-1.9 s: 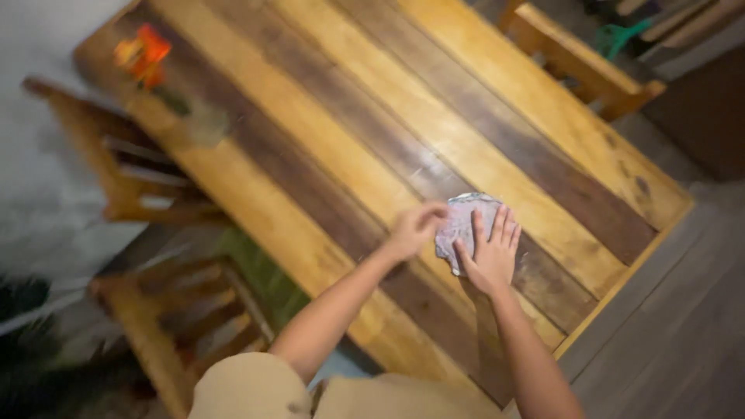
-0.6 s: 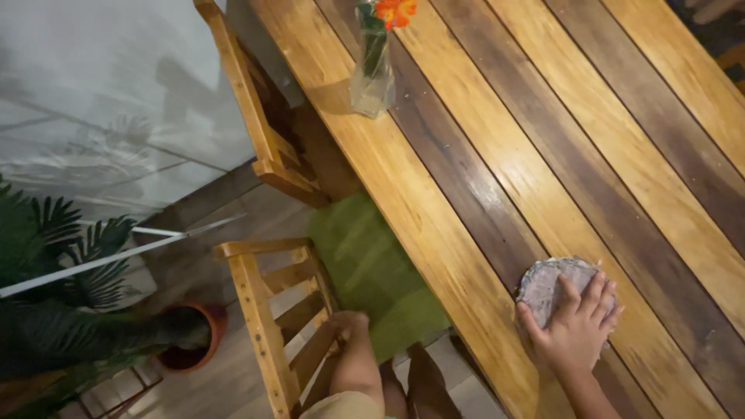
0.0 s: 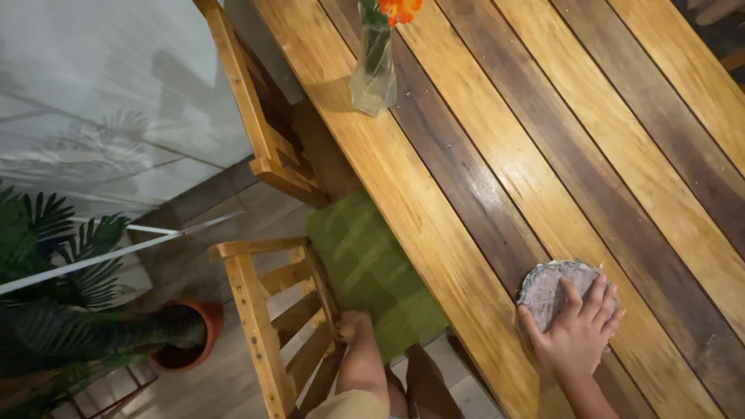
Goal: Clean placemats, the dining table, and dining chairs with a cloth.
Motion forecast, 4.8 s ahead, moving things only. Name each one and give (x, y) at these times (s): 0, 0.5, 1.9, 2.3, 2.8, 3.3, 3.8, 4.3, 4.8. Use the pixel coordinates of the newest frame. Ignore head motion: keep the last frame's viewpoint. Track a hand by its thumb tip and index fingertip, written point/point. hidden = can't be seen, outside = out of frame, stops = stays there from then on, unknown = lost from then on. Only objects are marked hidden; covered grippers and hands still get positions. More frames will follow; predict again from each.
grey-lilac cleaning cloth: (561, 300) (556, 298) (596, 356) outside outside outside outside outside outside
stack of green placemats: (372, 274) (367, 274) outside (639, 232) (624, 257) (670, 291) stops
glass vase with orange flowers: (374, 72) (374, 72) (374, 72) (374, 72) (374, 72) (374, 72) (374, 72) (492, 85) (578, 122)
left hand: (357, 305)/(333, 315) (349, 300)/(337, 311) (515, 357)/(530, 298) (568, 231)/(540, 199) (605, 320)/(558, 301) (592, 335)/(608, 290) (433, 103)/(367, 88) (527, 56)/(495, 49) (637, 113)/(619, 64)
right hand: (521, 308)/(567, 278) (517, 306)/(563, 275) (570, 373)/(590, 341) outside/(618, 412) outside/(572, 405) outside/(570, 405) outside/(567, 404) outside/(565, 403) outside/(571, 406)

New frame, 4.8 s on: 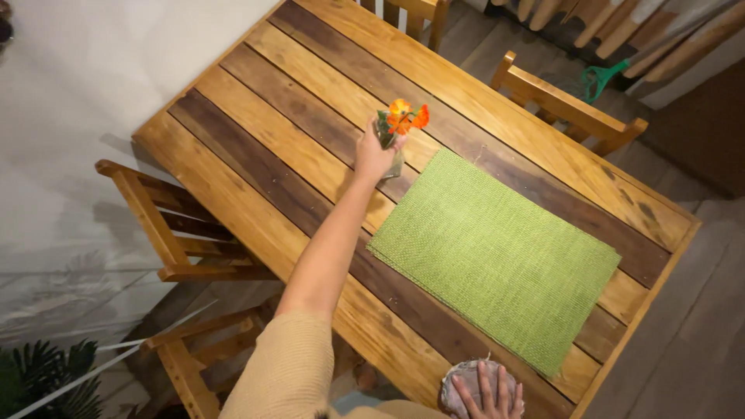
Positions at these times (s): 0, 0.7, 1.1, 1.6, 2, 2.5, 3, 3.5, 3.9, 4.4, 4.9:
grey-lilac cleaning cloth: (478, 388) (345, 312) (293, 269) (175, 291) (122, 365) (106, 381) (128, 386) (137, 391) outside (160, 418) (187, 365)
glass vase with orange flowers: (391, 151) (377, 142) stops
wooden slat-back chair: (209, 363) (210, 398) (219, 399) (194, 402) outside outside outside outside outside outside outside
left hand: (405, 139)/(379, 112) (175, 346)/(133, 348) (199, 387)/(168, 387) (195, 383)/(177, 387) (192, 391)/(180, 384) (187, 399)/(183, 401) (205, 418)/(185, 407) outside/(223, 406) outside/(231, 416) outside outside/(224, 403)
right hand: (452, 397)/(458, 371) (331, 340)/(317, 309) (280, 301)/(261, 266) (186, 304)/(173, 287) (99, 385)/(124, 363) (85, 391)/(106, 384) (110, 389)/(139, 380) (119, 391)/(143, 390) outside/(129, 412) outside/(161, 416) (190, 372)/(187, 358)

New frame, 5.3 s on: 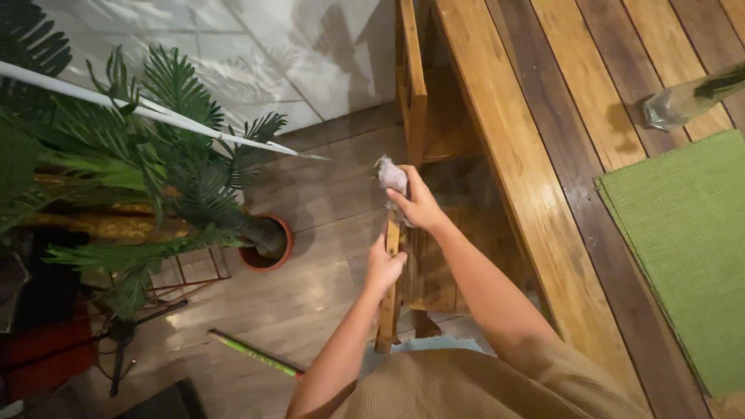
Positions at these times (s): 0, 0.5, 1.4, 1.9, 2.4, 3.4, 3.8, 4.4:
grey-lilac cleaning cloth: (391, 180) (386, 220) (383, 290) (395, 252) (409, 204) (412, 222) (398, 250) (402, 245)
wooden slat-back chair: (410, 268) (420, 269) (411, 271) (421, 262) (411, 250) (407, 250) (406, 257) (405, 256)
left hand: (400, 256)/(394, 229) (369, 240)/(391, 228) (406, 194)/(404, 194) (402, 188)/(401, 188) (406, 196)/(395, 181) (403, 197)/(399, 187) stops
right hand: (387, 192)/(393, 168) (384, 244)/(398, 211) (375, 324)/(372, 293) (392, 258)/(405, 232) (405, 209)/(402, 197) (415, 220)/(404, 211) (405, 256)/(397, 244) (400, 250)/(404, 237)

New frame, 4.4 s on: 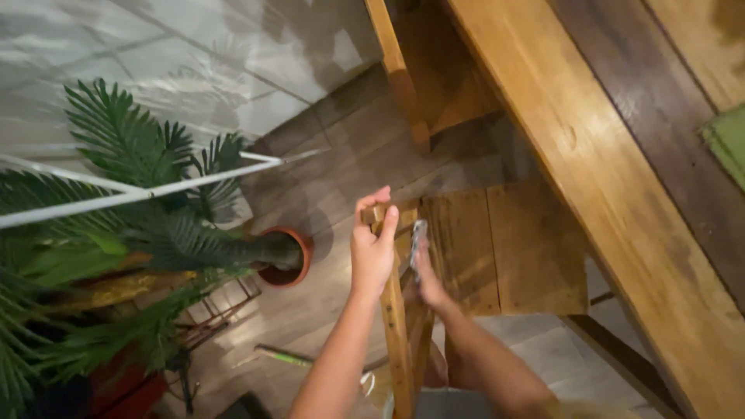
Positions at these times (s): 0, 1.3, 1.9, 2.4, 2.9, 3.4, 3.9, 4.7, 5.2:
grey-lilac cleaning cloth: (418, 248) (386, 319) (423, 260) (406, 201) (412, 271) (427, 246) (450, 194) (500, 216) (537, 267)
wooden slat-back chair: (421, 291) (369, 290) (356, 280) (354, 251) (345, 253) (353, 254) (348, 256) (354, 258) (358, 263)
left hand: (392, 209)/(386, 201) (318, 278)/(315, 264) (295, 272)/(272, 266) (305, 255)/(284, 251) (303, 254)/(282, 248) (305, 249)/(284, 244) (302, 247)/(284, 244) (302, 252)/(287, 250) (301, 255)/(288, 253)
right hand: (417, 257)/(418, 236) (382, 328)/(390, 305) (433, 279)/(414, 253) (396, 229)/(389, 214) (410, 286)/(394, 267) (416, 266)/(404, 243) (437, 222)/(435, 199) (472, 228)/(481, 203) (517, 258)/(557, 257)

